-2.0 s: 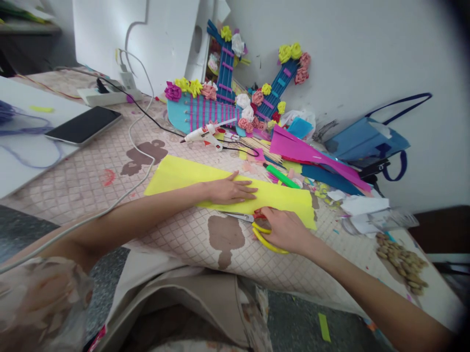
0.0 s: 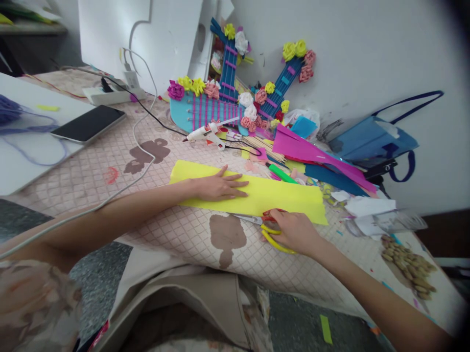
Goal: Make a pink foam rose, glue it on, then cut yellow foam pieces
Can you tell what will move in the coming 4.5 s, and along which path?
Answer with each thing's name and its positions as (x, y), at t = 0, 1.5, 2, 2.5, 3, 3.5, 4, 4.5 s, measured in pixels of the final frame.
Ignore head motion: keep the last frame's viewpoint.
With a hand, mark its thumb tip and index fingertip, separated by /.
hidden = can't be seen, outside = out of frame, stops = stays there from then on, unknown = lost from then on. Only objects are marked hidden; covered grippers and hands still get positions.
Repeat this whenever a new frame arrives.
red and yellow handled scissors: (262, 222) (249, 218) (250, 218) (242, 217) (247, 217) (259, 219) (255, 218) (253, 220)
large yellow foam sheet: (248, 195) (247, 193) (248, 193) (248, 192) (249, 192) (263, 195) stops
right hand: (264, 233)/(269, 218) (249, 230)/(255, 215) (249, 231)/(256, 216) (240, 230)/(248, 213) (246, 229)/(253, 214) (260, 230)/(265, 216) (255, 232)/(260, 214) (253, 231)/(261, 218)

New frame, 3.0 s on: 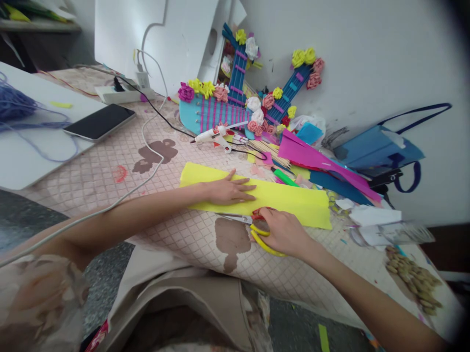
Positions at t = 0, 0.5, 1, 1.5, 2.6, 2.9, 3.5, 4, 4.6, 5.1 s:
red and yellow handled scissors: (253, 221) (264, 223) (260, 223) (258, 224) (253, 223) (249, 221) (246, 220) (242, 217) (239, 218) (233, 215)
large yellow foam sheet: (256, 197) (269, 200) stops
left hand: (245, 202)/(257, 201) (261, 205)/(271, 203) (233, 198)/(247, 197) (233, 198)/(247, 197) unknown
right hand: (252, 233)/(258, 218) (265, 235)/(271, 221) (260, 236)/(265, 219) (258, 235)/(266, 223) (252, 235)/(258, 220) (248, 234)/(255, 217) (245, 233)/(252, 217) (240, 231)/(249, 214) (238, 232)/(247, 215) (232, 228)/(242, 213)

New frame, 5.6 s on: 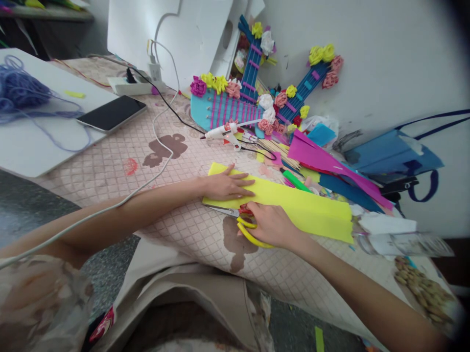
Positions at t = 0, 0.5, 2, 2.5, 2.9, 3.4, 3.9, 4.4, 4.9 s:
red and yellow handled scissors: (239, 215) (237, 220) (270, 241) (270, 240) (270, 241) (279, 245) (303, 237) (294, 233) (292, 251)
narrow yellow foam strip: hidden hidden (285, 160) (291, 158) (296, 159) (293, 154) stops
left hand: (243, 198)/(256, 197) (243, 198)/(256, 197) (276, 143)/(272, 143) (299, 161)/(302, 160) (310, 179)/(320, 176) (269, 195)/(274, 192) (258, 195)/(264, 193) (261, 182)/(261, 184) (264, 168)/(268, 166)
right hand: (239, 228)/(248, 213) (236, 234)/(246, 217) (271, 257)/(277, 240) (273, 254)/(279, 241) (273, 254)/(278, 239) (284, 257)/(288, 243) (315, 240)/(310, 233) (309, 237)/(302, 229) (311, 252)/(300, 246)

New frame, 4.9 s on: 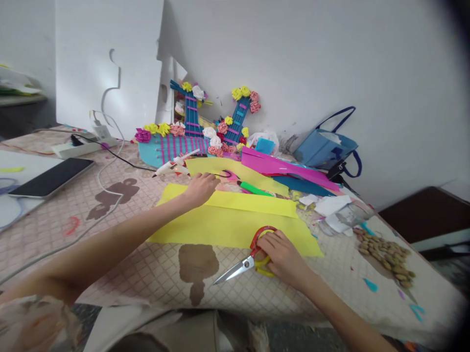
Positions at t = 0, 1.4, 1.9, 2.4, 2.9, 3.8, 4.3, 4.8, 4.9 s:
red and yellow handled scissors: (253, 260) (290, 219) (269, 226) (263, 223) (301, 234) (322, 248) (313, 248) stops
large yellow foam sheet: (234, 218) (227, 212) (213, 210) (195, 213) stops
left hand: (213, 188)/(218, 185) (196, 223)/(208, 222) (178, 222)/(184, 226) (160, 232)/(169, 234) (246, 226)/(249, 217) (258, 220)/(254, 218) (256, 218)/(255, 216) (278, 238)/(290, 243) (275, 239)/(288, 241)
right hand: (270, 255)/(258, 252) (296, 226)/(291, 217) (278, 232)/(272, 223) (268, 230)/(266, 220) (301, 248)/(300, 231) (321, 259)/(321, 243) (315, 257)/(315, 243) stops

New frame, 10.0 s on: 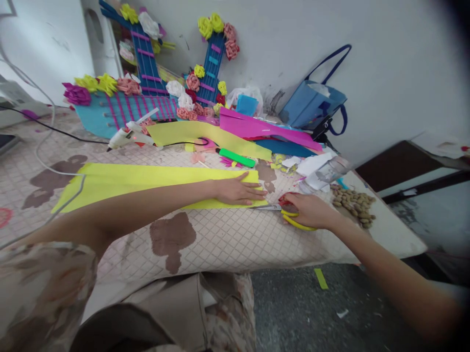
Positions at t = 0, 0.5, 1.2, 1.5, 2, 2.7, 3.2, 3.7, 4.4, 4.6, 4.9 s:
red and yellow handled scissors: (281, 208) (283, 210) (277, 208) (277, 209) (278, 210) (272, 209) (274, 210) (272, 209) stops
right hand: (283, 219)/(283, 206) (285, 221)/(286, 207) (280, 219)/(279, 206) (280, 218)/(279, 206) (281, 219)/(282, 207) (274, 220)/(275, 207) (276, 221)/(277, 207) (273, 220)/(275, 207) (270, 220)/(269, 206) (270, 220)/(270, 207) (271, 220)/(273, 208)

